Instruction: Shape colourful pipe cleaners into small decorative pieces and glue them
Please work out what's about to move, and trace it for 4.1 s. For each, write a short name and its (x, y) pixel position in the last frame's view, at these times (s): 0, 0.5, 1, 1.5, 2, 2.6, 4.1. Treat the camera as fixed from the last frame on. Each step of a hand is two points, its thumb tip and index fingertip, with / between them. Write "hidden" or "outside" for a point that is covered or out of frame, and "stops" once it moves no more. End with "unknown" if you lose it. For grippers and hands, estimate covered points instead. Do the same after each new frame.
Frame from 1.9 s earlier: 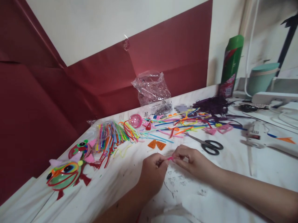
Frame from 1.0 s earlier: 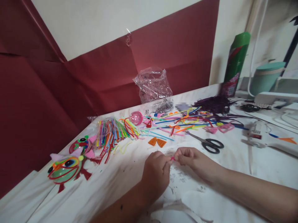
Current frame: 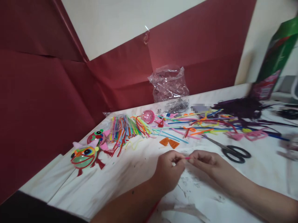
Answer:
hot pink pipe cleaner: (187, 159) (188, 163) (169, 207) (166, 204) (170, 205) (169, 203) (166, 207)
left hand: (183, 161)/(187, 164) (182, 164)/(185, 169) (186, 162)/(187, 168) (181, 161)/(184, 167) (185, 162)/(186, 168) (183, 163)/(186, 167) (183, 165)/(186, 170)
right hand: (188, 159)/(193, 168) (192, 163)/(189, 166) (190, 158)/(193, 166) (190, 157)/(187, 157) (191, 156)/(193, 163) (190, 157)/(190, 163) (191, 162)/(190, 167)

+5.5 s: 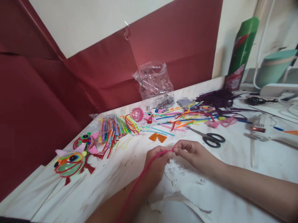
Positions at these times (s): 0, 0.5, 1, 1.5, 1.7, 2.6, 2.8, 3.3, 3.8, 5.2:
hot pink pipe cleaner: (141, 175) (141, 144) (138, 149) (147, 132) (131, 134) (136, 145) (148, 132) (141, 141) (144, 147) (151, 133)
left hand: (172, 154)/(172, 157) (172, 155)/(173, 158) (170, 154)/(172, 156) (172, 162)/(176, 169) (168, 154)/(171, 158) (172, 154)/(173, 155) (173, 160)/(176, 162) (170, 151)/(171, 154) (172, 153)/(172, 155) (173, 162)/(176, 164)
right hand: (174, 148)/(177, 155) (175, 152)/(177, 159) (172, 152)/(174, 156) (179, 161)/(181, 167) (175, 155)/(174, 159) (176, 154)/(178, 159) (182, 160)/(181, 166) (172, 152)/(173, 157) (175, 150)/(176, 156) (180, 162)/(183, 168)

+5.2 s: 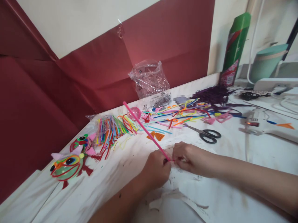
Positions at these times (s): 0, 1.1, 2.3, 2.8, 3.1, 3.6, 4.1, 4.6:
hot pink pipe cleaner: (147, 132) (146, 132) (146, 130) (138, 137) (144, 133) (138, 139) (142, 143) (142, 145)
left hand: (170, 161)/(173, 162) (167, 155)/(168, 157) (169, 155)/(170, 157) (167, 151)/(167, 153) (168, 155)/(169, 156) (167, 153)/(168, 155) (169, 153)/(169, 156) (171, 160)/(172, 163)
right hand: (177, 160)/(180, 166) (173, 156)/(173, 160) (175, 156)/(176, 160) (170, 152)/(170, 156) (172, 155)/(173, 159) (170, 153)/(170, 157) (172, 141)/(171, 145) (158, 135)/(160, 135)

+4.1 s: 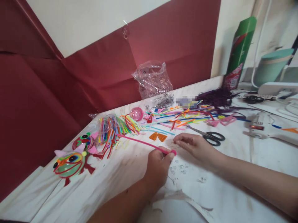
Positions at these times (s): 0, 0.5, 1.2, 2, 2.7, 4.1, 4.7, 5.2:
hot pink pipe cleaner: (145, 143) (146, 145) (153, 149) (154, 148) (153, 148) (139, 138) (135, 138) (130, 137)
orange triangular piece: (162, 138) (160, 137) (162, 138) (169, 120) (173, 109) stops
left hand: (173, 154)/(173, 157) (175, 161)/(176, 164) (183, 169)/(184, 172) (183, 168)/(184, 172) (181, 167)/(182, 170) (163, 146)/(162, 150) (162, 145)/(161, 148) (153, 139)/(152, 143)
right hand: (176, 142)/(175, 146) (161, 136)/(162, 136) (161, 139)/(163, 138) (156, 128)/(154, 128) (164, 104)/(165, 103) (173, 113)/(172, 111) (173, 120)/(172, 118) (173, 121)/(170, 124)

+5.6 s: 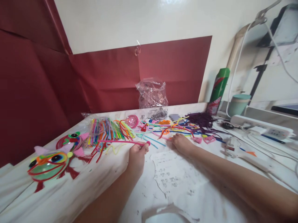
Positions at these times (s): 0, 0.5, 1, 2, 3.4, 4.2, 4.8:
hot pink pipe cleaner: (124, 142) (121, 142) (121, 140) (123, 139) (118, 141) (116, 141) (118, 139)
torn white paper sheet with writing: (177, 180) (177, 180) (177, 180) (177, 180) (169, 184) (171, 139) (288, 98)
left hand: (148, 145)/(146, 150) (146, 144)/(145, 147) (147, 144)/(146, 148) (148, 145)/(146, 148) (145, 142)/(143, 146) (142, 140)/(140, 144) (146, 142)/(143, 143)
right hand: (170, 145)/(171, 144) (167, 145)/(169, 144) (169, 134)/(169, 131) (171, 140)/(172, 139) (184, 172)/(190, 178) (193, 133)/(193, 137) outside

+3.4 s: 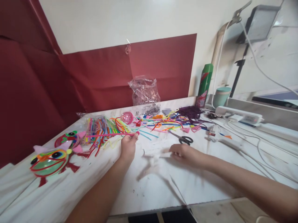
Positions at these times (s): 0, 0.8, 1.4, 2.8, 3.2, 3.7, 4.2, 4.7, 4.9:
hot pink pipe cleaner: (113, 134) (112, 135) (114, 133) (104, 137) (100, 137) (102, 137) (105, 136) stops
torn white paper sheet with writing: (161, 168) (161, 130) (250, 89) (230, 126) stops
left hand: (138, 134)/(136, 137) (135, 133)/(134, 136) (139, 134)/(137, 135) (126, 133)/(124, 138) (124, 134)/(123, 136) (126, 135)/(125, 138) (129, 136)/(128, 139) (130, 137)/(129, 139) (132, 137)/(130, 139)
right hand: (172, 156)/(176, 160) (177, 122)/(178, 126) (274, 92)/(267, 93) (160, 142)/(154, 143) (142, 158)/(137, 152) (139, 150)/(139, 152) (176, 136)/(178, 141) (168, 155)/(166, 143) (162, 160)/(163, 146)

